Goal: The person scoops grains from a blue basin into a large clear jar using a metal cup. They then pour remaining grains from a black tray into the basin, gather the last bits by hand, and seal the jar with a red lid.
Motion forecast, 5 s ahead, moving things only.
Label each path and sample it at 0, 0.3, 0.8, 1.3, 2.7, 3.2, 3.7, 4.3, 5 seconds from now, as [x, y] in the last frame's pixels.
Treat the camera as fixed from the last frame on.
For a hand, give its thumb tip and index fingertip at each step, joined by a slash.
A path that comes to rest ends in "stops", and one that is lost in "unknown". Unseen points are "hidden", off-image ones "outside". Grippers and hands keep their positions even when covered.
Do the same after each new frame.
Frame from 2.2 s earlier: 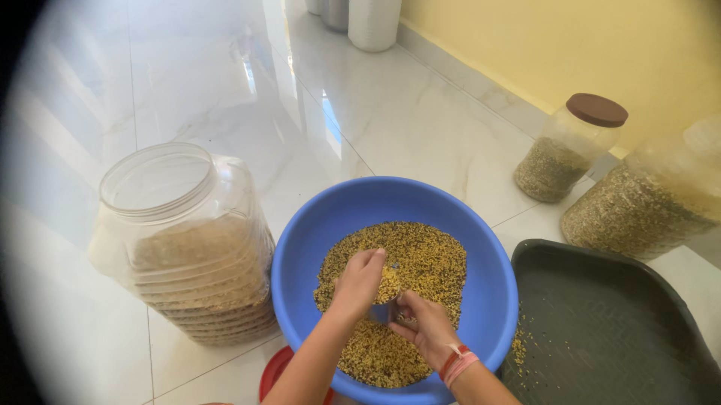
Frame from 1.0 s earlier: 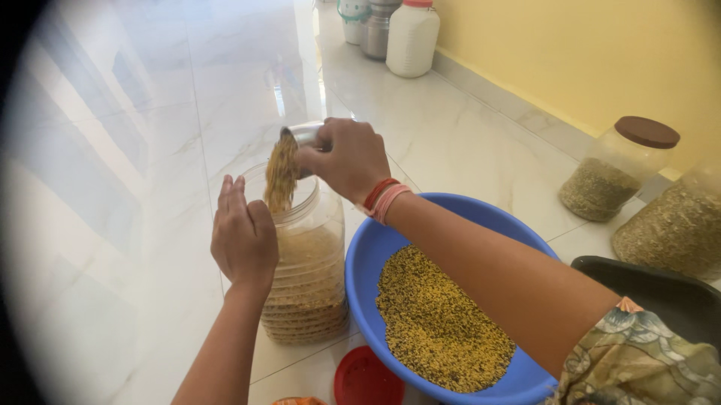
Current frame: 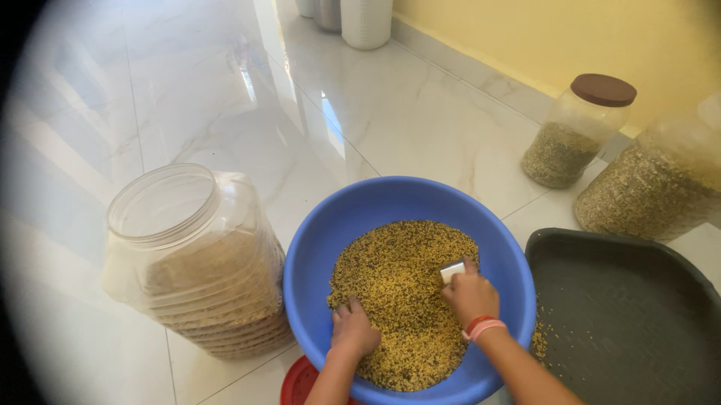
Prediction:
small steel cup with handle: [453, 273] [396, 305] [392, 281] [327, 160] [459, 253] [392, 292] [380, 239] [220, 140] [330, 156]
left hand: [374, 333]/[347, 296] [386, 297]/[380, 292] [337, 236]/[339, 213] [171, 207]/[131, 182] [347, 288]/[331, 281] [381, 262]/[380, 264] [231, 210]/[241, 190] [191, 212]/[162, 186] [153, 232]/[114, 192]
right hand: [450, 290]/[456, 292] [395, 299]/[399, 309] [421, 281]/[413, 287] [362, 142]/[356, 153] [455, 272]/[462, 272] [398, 282]/[394, 291] [409, 236]/[401, 245] [222, 141]/[244, 146] [338, 156]/[359, 161]

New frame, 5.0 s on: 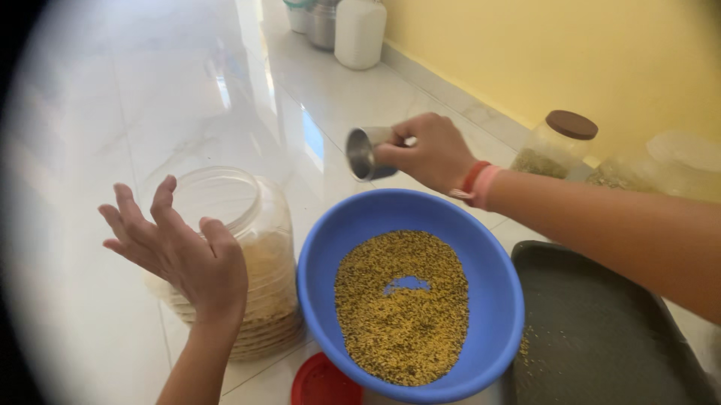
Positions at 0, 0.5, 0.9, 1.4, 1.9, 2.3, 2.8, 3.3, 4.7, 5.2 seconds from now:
small steel cup with handle: [371, 153] [468, 231] [420, 236] [406, 262] [435, 238] [349, 146] [243, 146] [354, 171] [425, 311] [447, 253]
left hand: [208, 217]/[175, 177] [379, 252]/[360, 236] [369, 274]/[360, 265] [404, 254]/[402, 240] [357, 219]/[369, 197] [191, 143]/[202, 121] [186, 161]/[198, 144] [191, 190]/[192, 163] [419, 285]/[418, 278] [341, 241]/[351, 227]
right hand: [380, 153]/[396, 159] [474, 242]/[479, 241] [420, 251]/[427, 248] [417, 263]/[410, 272] [465, 240]/[457, 247] [392, 138]/[384, 149] [262, 177]/[269, 171] [372, 176]/[372, 180] [448, 309]/[444, 315] [480, 245]/[473, 253]

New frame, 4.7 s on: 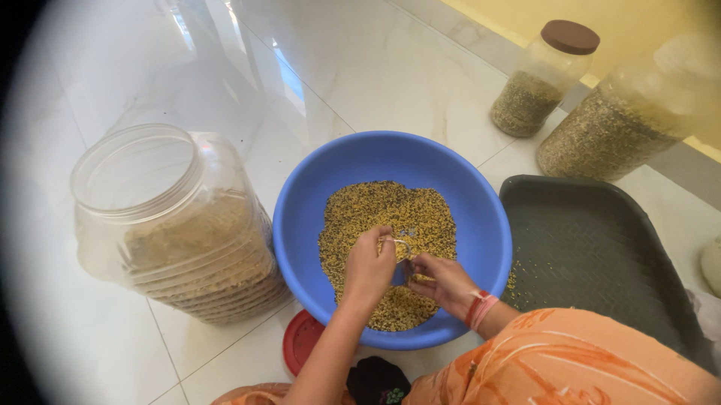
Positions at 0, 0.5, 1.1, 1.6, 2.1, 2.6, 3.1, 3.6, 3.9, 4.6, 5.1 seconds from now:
small steel cup with handle: [398, 261] [412, 202] [263, 100] [118, 135] [206, 77] [406, 238] [372, 283] [385, 268] [378, 203] [221, 95] [123, 127]
left hand: [387, 237]/[387, 230] [284, 201]/[296, 184] [57, 145]/[62, 116] [26, 145]/[70, 135] [78, 144]/[61, 108] [348, 262]/[326, 227] [353, 297]/[348, 291] [381, 255]/[377, 243] [320, 179]/[316, 143] [101, 123]/[97, 113] outside/[76, 111]
right hand: [420, 257]/[417, 263] [446, 191]/[439, 200] [289, 59]/[299, 81] [140, 148]/[157, 140] [215, 82]/[233, 89] [406, 248]/[414, 241] [376, 281]/[383, 279] [393, 257]/[384, 261] [405, 204]/[401, 208] [258, 70]/[264, 82] [131, 143]/[159, 140]

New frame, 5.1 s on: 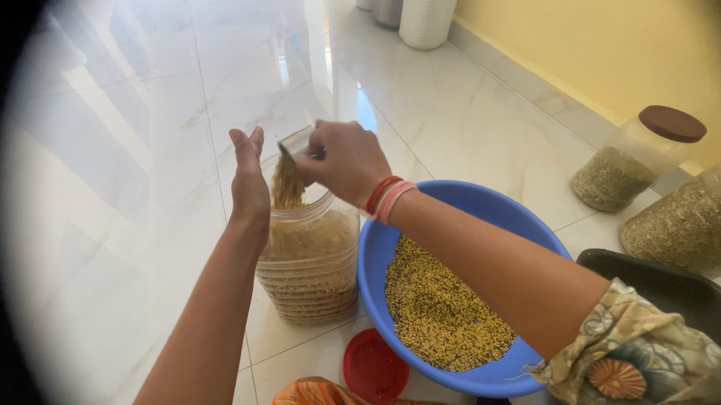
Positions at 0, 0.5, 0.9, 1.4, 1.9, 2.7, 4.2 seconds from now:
small steel cup with handle: [297, 147] [297, 165] [453, 224] [448, 282] [424, 287] [441, 259] [298, 159]
left hand: [235, 132]/[258, 130] [249, 135]/[267, 129] [435, 244]/[427, 208] [418, 298]/[396, 287] [432, 278]/[434, 271] [412, 235]/[418, 217] [239, 152]/[268, 150]
right hand: [301, 160]/[316, 160] [306, 168]/[313, 167] [470, 214]/[466, 219] [450, 294]/[449, 291] [446, 292]/[435, 296] [466, 264]/[461, 270] [310, 182]/[307, 162]

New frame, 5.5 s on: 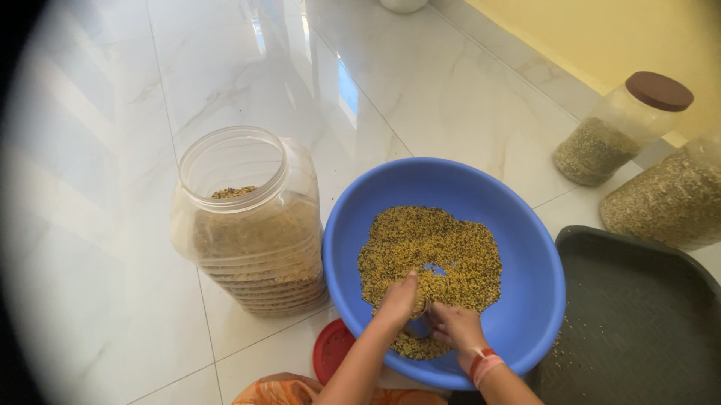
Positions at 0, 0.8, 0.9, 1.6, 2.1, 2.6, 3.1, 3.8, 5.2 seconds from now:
small steel cup with handle: [419, 315] [418, 229] [414, 211] [289, 108] [238, 137] [430, 156] [428, 280] [399, 253] [374, 124]
left hand: [411, 273]/[416, 287] [364, 202]/[366, 175] [335, 187]/[340, 156] [200, 136]/[210, 124] [192, 138]/[211, 125] [287, 202]/[278, 154] [373, 282]/[377, 292] [378, 231]/[383, 219] [196, 159]/[202, 145]
right hand: [433, 303]/[430, 315] [450, 228]/[442, 235] [449, 212]/[441, 218] [321, 90]/[320, 106] [256, 160]/[272, 153] [449, 155]/[449, 163] [426, 289]/[432, 285] [422, 255]/[418, 262] [385, 129]/[395, 126]

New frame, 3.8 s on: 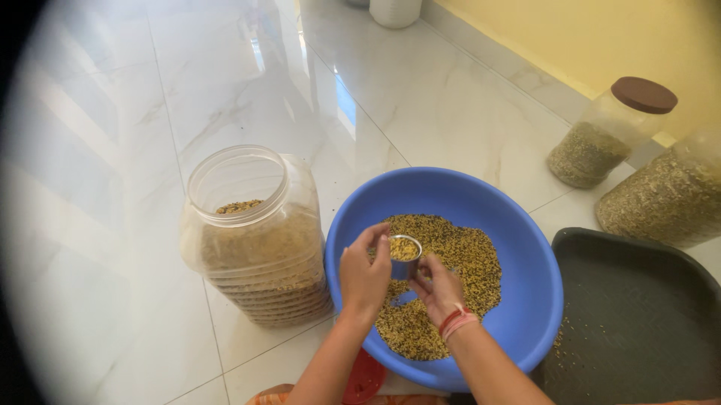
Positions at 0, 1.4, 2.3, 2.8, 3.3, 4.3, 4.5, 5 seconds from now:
small steel cup with handle: [403, 256] [376, 132] [396, 257] [407, 260] [405, 162] [407, 166] [468, 240] [434, 310]
left hand: [383, 234]/[387, 223] [210, 170]/[215, 156] [389, 245]/[392, 256] [413, 241]/[410, 220] [254, 171]/[221, 144] [336, 243]/[308, 201] [422, 274]/[403, 242] [418, 273]/[421, 291]
right hand: [426, 258]/[422, 265] [387, 137]/[396, 134] [392, 260]/[396, 260] [422, 261]/[416, 264] [439, 155]/[434, 158] [407, 176]/[421, 174] [465, 249]/[478, 247] [431, 308]/[435, 309]

